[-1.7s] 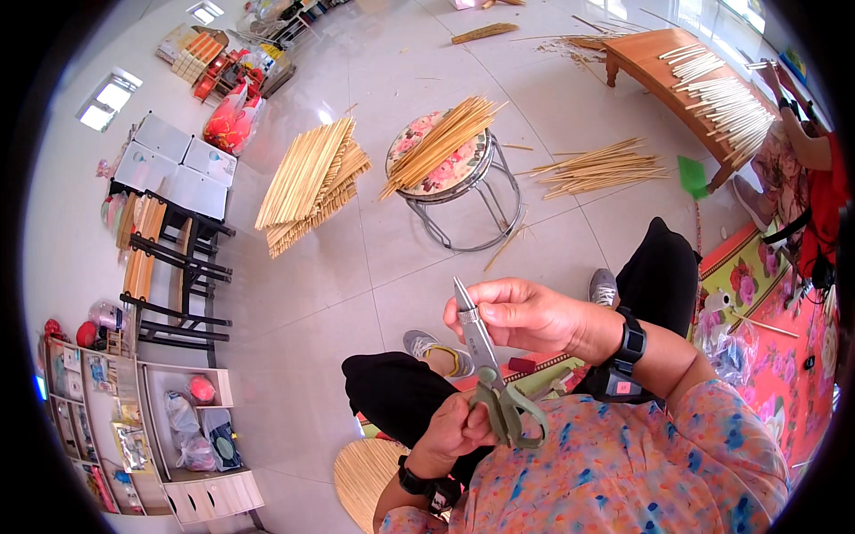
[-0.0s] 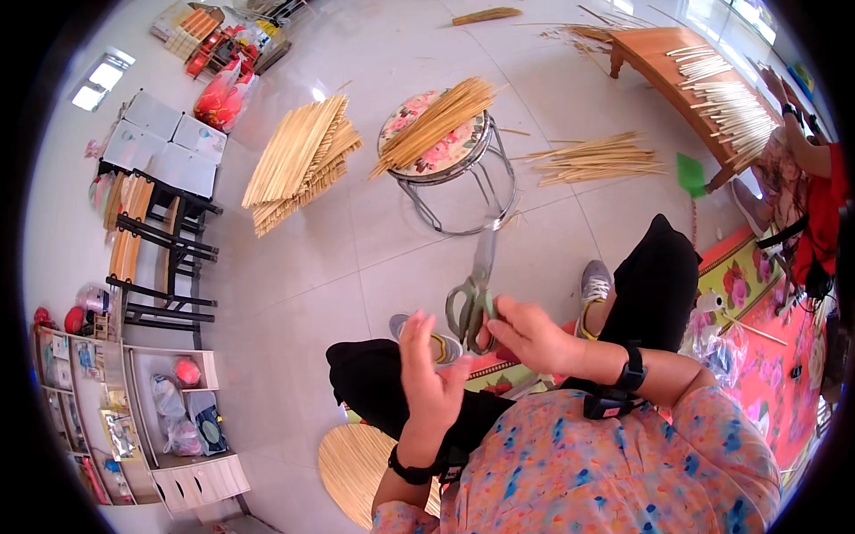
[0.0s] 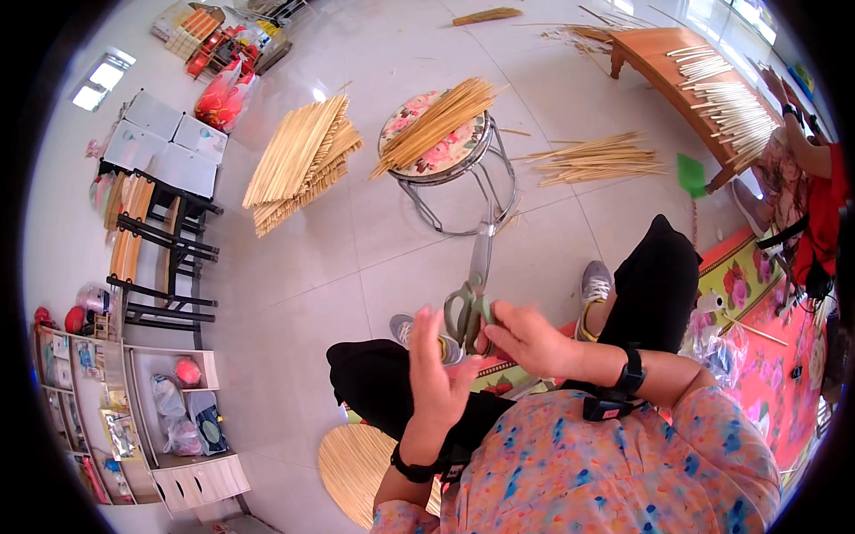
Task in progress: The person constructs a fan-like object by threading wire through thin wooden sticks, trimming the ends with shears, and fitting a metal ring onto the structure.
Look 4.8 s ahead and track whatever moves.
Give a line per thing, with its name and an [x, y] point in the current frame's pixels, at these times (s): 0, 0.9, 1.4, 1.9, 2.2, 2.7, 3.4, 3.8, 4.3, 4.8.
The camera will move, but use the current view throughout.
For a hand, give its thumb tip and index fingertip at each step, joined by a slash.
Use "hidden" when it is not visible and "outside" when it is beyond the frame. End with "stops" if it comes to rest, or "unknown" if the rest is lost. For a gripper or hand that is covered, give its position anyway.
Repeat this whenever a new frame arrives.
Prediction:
green-handled scissors: [474, 291] [476, 338] [484, 342] [484, 348] [488, 346] [494, 345] [491, 357] [483, 358] [498, 357] [498, 351]
small metal ring: [486, 230] [469, 269] [481, 278] [485, 281] [488, 283] [496, 285] [503, 295] [494, 294] [510, 294] [514, 282]
left hand: [478, 355]/[437, 316] [427, 383]/[493, 348] [435, 391]/[496, 348] [424, 389]/[499, 359] [440, 396]/[505, 360] [456, 391]/[495, 353] [459, 386]/[491, 366] [453, 386]/[481, 373] [469, 397]/[505, 370] [461, 394]/[506, 365]
right hand: [488, 329]/[495, 333] [494, 257]/[458, 260] [496, 268]/[463, 276] [504, 275]/[462, 286] [508, 279]/[468, 285] [516, 281]/[480, 284] [516, 293]/[481, 303] [500, 298]/[474, 307] [528, 294]/[492, 295] [533, 282]/[500, 282]

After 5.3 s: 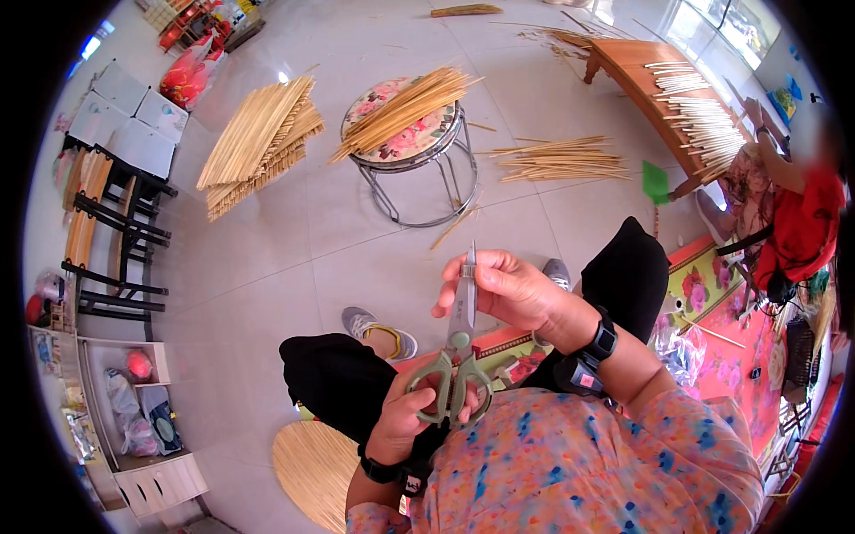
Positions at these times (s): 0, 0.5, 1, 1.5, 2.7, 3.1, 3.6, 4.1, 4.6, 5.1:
green-handled scissors: [460, 342] [454, 336] [407, 310] [414, 308] [424, 346] [423, 320] [450, 321] [452, 330] [331, 383] [310, 385]
small metal ring: [468, 270] [459, 261] [381, 228] [387, 228] [388, 284] [388, 259] [438, 262] [449, 274] [465, 227] [485, 201]
left hand: [429, 392]/[463, 354] [423, 388]/[465, 355] [393, 371]/[413, 320] [406, 365]/[412, 321] [430, 380]/[422, 371] [431, 356]/[427, 350] [436, 358]/[432, 353] [437, 373]/[428, 364] [324, 421]/[325, 420] [307, 390]/[316, 397]
right hand: [484, 268]/[448, 279] [476, 256]/[435, 260] [460, 346]/[450, 329] [452, 359]/[460, 360] [466, 353]/[494, 381] [464, 328]/[479, 361] [465, 240]/[417, 256] [472, 270]/[426, 266] [492, 227]/[444, 217] [501, 201]/[465, 192]

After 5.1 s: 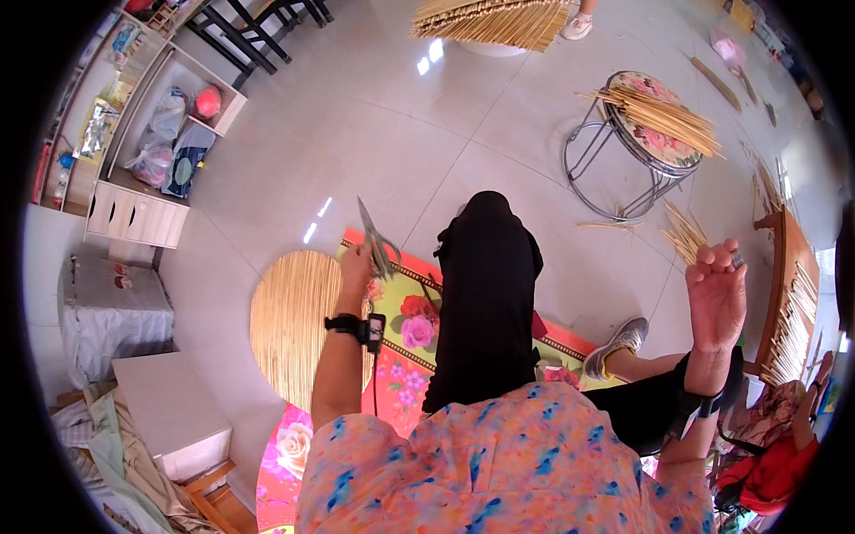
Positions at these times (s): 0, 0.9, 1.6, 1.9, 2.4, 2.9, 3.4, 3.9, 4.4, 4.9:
small metal ring: [737, 260] [697, 274] [702, 319] [697, 329] [703, 328] [692, 321] [678, 334] [664, 333] hidden hidden
left hand: [368, 243]/[369, 255] [341, 196]/[342, 194] [687, 368]/[674, 339] [679, 353]/[674, 342] [669, 378]/[673, 383] [641, 387]/[646, 378] [649, 407]/[642, 391] [626, 371]/[623, 366] [603, 395]/[607, 389] [595, 381]/[598, 381]
right hand: [749, 272]/[729, 241] [683, 293]/[704, 265] [709, 332]/[700, 298] [697, 345]/[693, 310] [705, 352]/[693, 312] [688, 334]/[690, 309] [669, 348]/[687, 323] [669, 346]/[688, 330] [647, 349]/[656, 333] [628, 346]/[645, 335]

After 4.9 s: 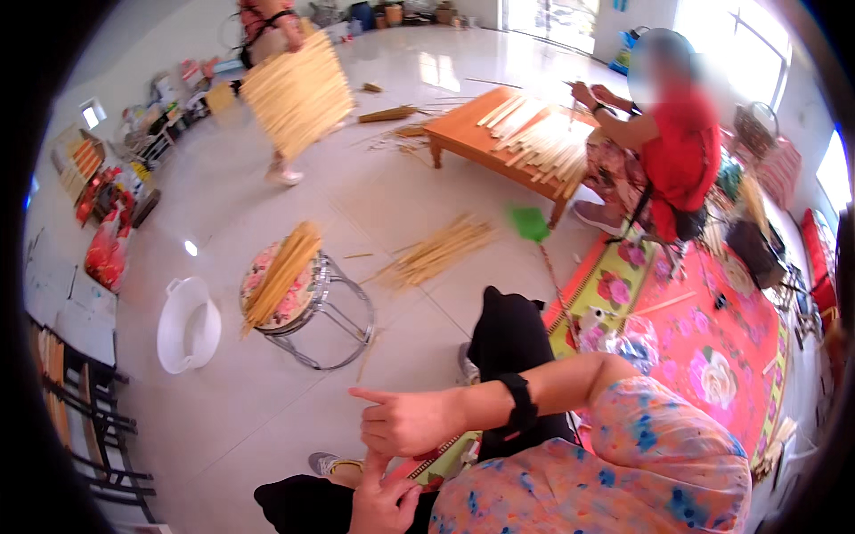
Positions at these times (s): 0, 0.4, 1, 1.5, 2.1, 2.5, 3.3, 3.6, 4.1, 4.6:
small metal ring: hidden hidden hidden hidden [356, 441] [365, 436] [378, 456] [379, 450] [380, 440] [381, 432]
left hand: [411, 488]/[413, 486] [396, 485]/[399, 479] [398, 472]/[393, 461] [426, 473]/[423, 467] [300, 501]/[318, 455] [306, 497]/[318, 454] [407, 512]/[403, 490] outside/[424, 533] outside [356, 503]/[371, 480]
right hand: [390, 456]/[389, 438] [407, 452]/[397, 441] [390, 431]/[388, 419] [399, 428]/[382, 420] [368, 454]/[343, 428] [371, 448]/[348, 438] [385, 471]/[364, 457] [415, 499]/[396, 484] [416, 513]/[396, 498] [381, 443]/[379, 439]

